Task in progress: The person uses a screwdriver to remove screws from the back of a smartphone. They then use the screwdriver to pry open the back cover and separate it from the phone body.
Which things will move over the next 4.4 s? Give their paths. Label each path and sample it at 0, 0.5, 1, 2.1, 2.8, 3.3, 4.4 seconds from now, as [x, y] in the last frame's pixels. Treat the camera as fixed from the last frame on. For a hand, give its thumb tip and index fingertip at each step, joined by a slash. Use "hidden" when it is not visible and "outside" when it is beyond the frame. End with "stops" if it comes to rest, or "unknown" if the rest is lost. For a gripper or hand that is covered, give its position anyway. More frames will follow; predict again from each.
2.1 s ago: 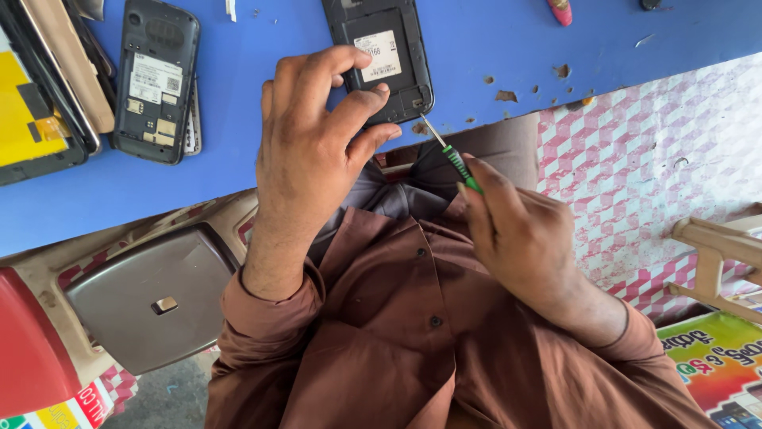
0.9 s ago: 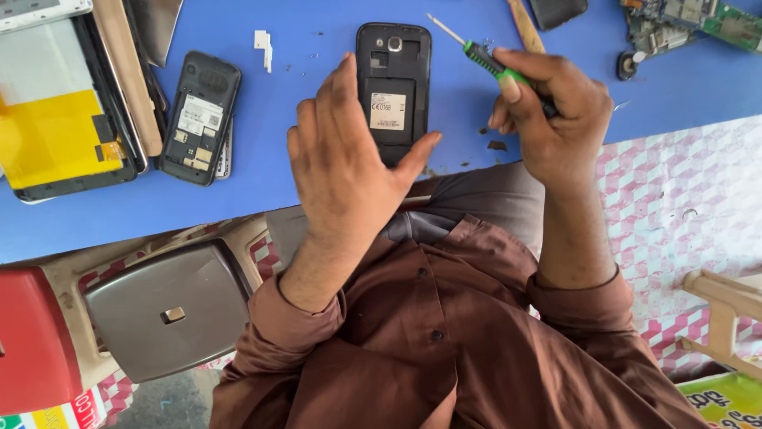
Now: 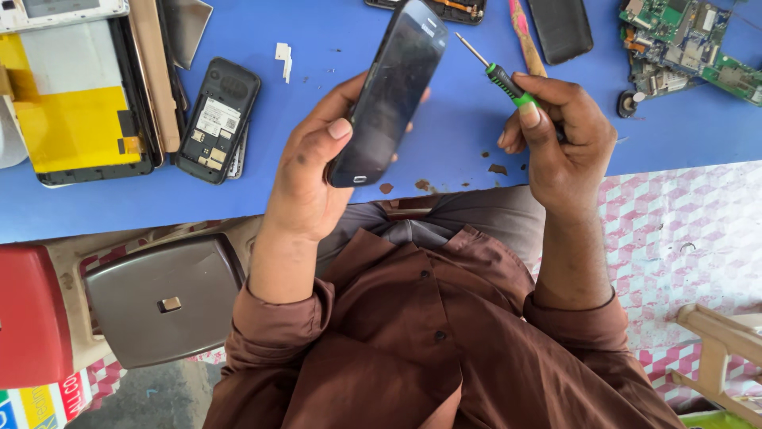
black smartphone with exposed back: [387, 93] [392, 93] [407, 108] [410, 125] [419, 159] [420, 161] [418, 167]
green and black screwdriver: [514, 93] [508, 79] [525, 58] [534, 195] [512, 249] [510, 239] [517, 203]
left hand: [344, 125]/[387, 80] [368, 123]/[387, 88] [398, 162]/[393, 81] [425, 179]/[395, 100] [425, 195]/[419, 126] [425, 196]/[424, 132] [421, 203]/[422, 139]
right hand: [527, 100]/[520, 90] [518, 95]/[517, 81] [524, 88]/[525, 57] [551, 231]/[554, 183] [509, 259]/[527, 242] [506, 246]/[520, 232] [517, 199]/[515, 192]

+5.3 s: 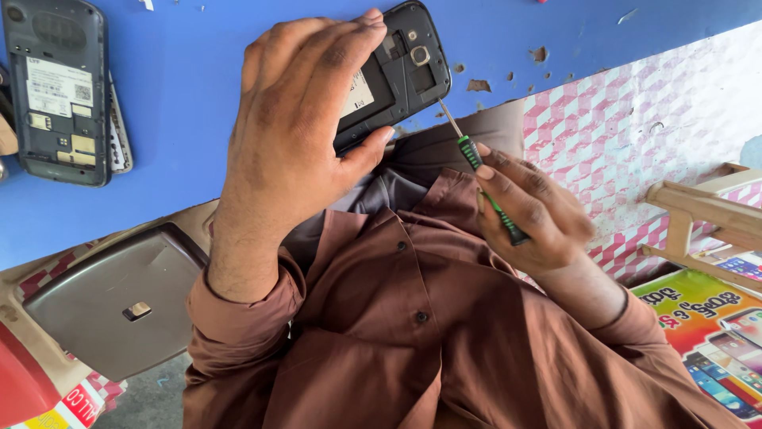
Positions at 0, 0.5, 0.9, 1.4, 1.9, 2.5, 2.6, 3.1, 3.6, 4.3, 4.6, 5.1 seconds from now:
green and black screwdriver: [482, 173] [547, 106] [519, 148] [486, 176] [523, 147] [537, 110] [536, 114] [498, 167] [510, 152] [512, 132] [499, 150] [479, 156]
left hand: [380, 137]/[369, 38] [386, 135]/[377, 38] [391, 136]/[374, 39] [387, 141]/[374, 44] [386, 133]/[366, 36] [381, 128]/[365, 31] [378, 131]/[366, 35] [382, 136]/[370, 36] [384, 137]/[367, 38] [383, 139]/[379, 33] [382, 135]/[382, 28] [382, 136]/[377, 25]
right hand: [485, 182]/[490, 170] [546, 104]/[533, 95] [515, 146]/[515, 129] [488, 176]/[494, 161] [523, 138]/[526, 134] [555, 82]/[543, 105] [552, 88]/[537, 108] [482, 159]/[493, 149] [505, 148]/[503, 131] [496, 147]/[490, 111] [496, 165]/[496, 130] [475, 162]/[484, 139]

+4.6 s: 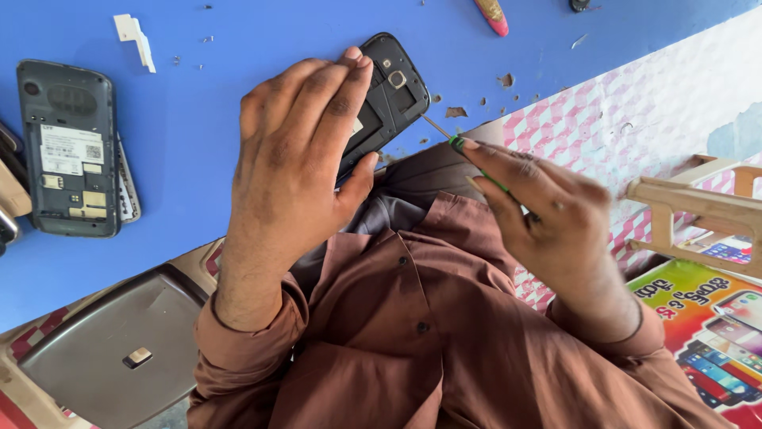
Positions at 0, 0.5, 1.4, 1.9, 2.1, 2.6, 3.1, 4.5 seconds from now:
black smartphone with exposed back: [369, 111] [366, 111] [331, 132] stops
green and black screwdriver: [481, 164] [464, 171] [541, 83] [497, 30] [499, 26] hidden hidden hidden
left hand: [371, 160]/[363, 65] [370, 160]/[358, 63] [289, 142]/[241, 81] [126, 165]/[136, 114] [112, 170]/[145, 125] [72, 199]/[133, 155] [92, 181]/[139, 148] [162, 144]/[180, 136]
right hand: [480, 178]/[476, 147] [461, 177]/[466, 155] [529, 95]/[549, 84] [494, 45]/[497, 42] [510, 47]/[501, 35] unknown

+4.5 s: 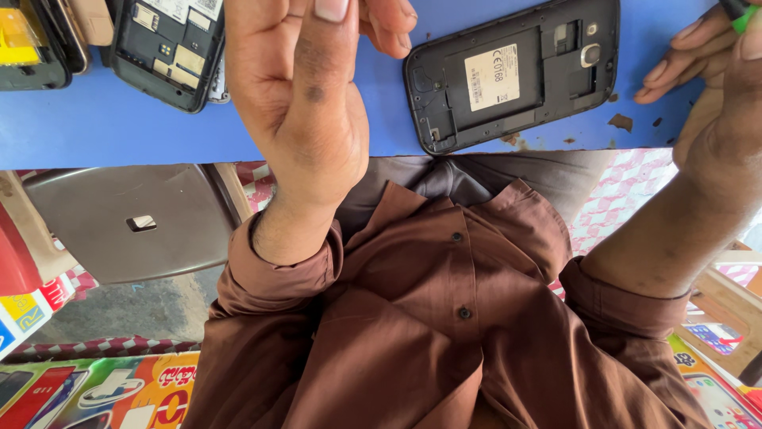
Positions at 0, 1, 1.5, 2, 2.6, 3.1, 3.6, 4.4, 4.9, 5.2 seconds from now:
green and black screwdriver: hidden [743, 7] outside [745, 34] outside [671, 189] [643, 168] [756, 35] [688, 102] [655, 83]
left hand: [333, 1]/[353, 1] outside [502, 144]/[518, 35] [498, 145]/outside [490, 133]/[523, 13] [493, 117]/[511, 23] [502, 119]/[516, 8] [506, 124]/[519, 27] [500, 131]/[508, 10] [513, 142]/outside

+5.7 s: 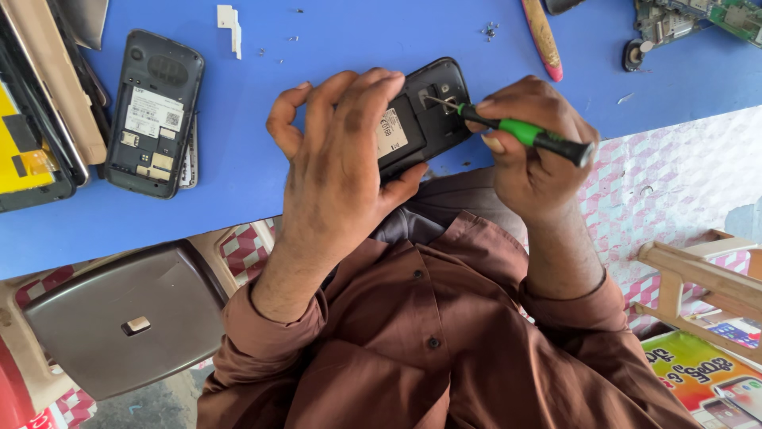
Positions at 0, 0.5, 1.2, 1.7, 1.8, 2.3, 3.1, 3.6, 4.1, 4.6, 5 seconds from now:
black smartphone with exposed back: [402, 124] [409, 121] [413, 122] [424, 125] [422, 124] [432, 130] [441, 125] [437, 123] [469, 103] [471, 92] [474, 97]
green and black screwdriver: [510, 126] [498, 140] [508, 139] [560, 84] [554, 83] [542, 86] [559, 70] [556, 62] [591, 44] [597, 40] [597, 41]
left hand: [419, 167]/[389, 88] [421, 157]/[394, 103] [424, 156]/[391, 101] [427, 160]/[408, 124] [424, 154]/[415, 134] [425, 172]/[372, 121] [395, 139]/[352, 114] [395, 138]/[344, 103] [408, 153]/[347, 84] [406, 157]/[361, 80] [411, 171]/[361, 84]
right hand: [485, 133]/[492, 107] [496, 137]/[503, 120] [484, 130]/[494, 113] [548, 92]/[558, 60] [525, 87]/[535, 60] [487, 105]/[526, 91] [499, 89]/[544, 85] [501, 90]/[545, 81] [550, 68]/[589, 65] [561, 61]/[597, 63] [560, 63]/[594, 66]

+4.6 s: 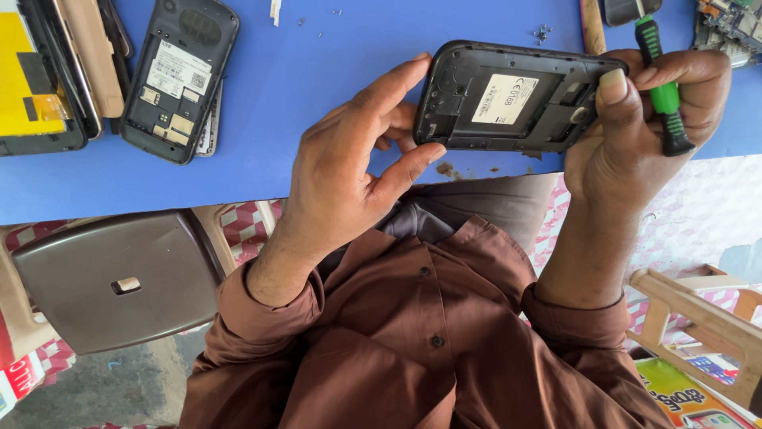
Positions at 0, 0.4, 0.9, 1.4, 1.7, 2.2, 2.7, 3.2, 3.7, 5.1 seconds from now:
black smartphone with exposed back: [520, 98] [522, 103] [512, 115] [503, 121] [485, 124] [493, 128] [483, 133] [461, 111] [466, 103] [466, 97]
green and black screwdriver: [655, 67] [655, 68] [638, 61] [617, 77] [594, 73] [603, 81] [588, 82] [596, 87] [553, 267] [483, 253]
left hand: [443, 153]/[418, 64] [445, 168]/[419, 69] [451, 196]/[418, 66] [461, 216]/[416, 85] [452, 216]/[383, 85] [451, 204]/[385, 91] [455, 208]/[396, 82] [454, 184]/[406, 85] [443, 182]/[414, 82] [446, 181]/[421, 85]
right hand: [614, 82]/[649, 90] [613, 83]/[645, 92] [598, 74]/[636, 77] [581, 84]/[605, 73] [595, 102]/[592, 78] [648, 131]/[593, 89] [569, 98]/[580, 85] [577, 90]/[587, 54] [597, 324]/[538, 235] [480, 247]/[460, 219]

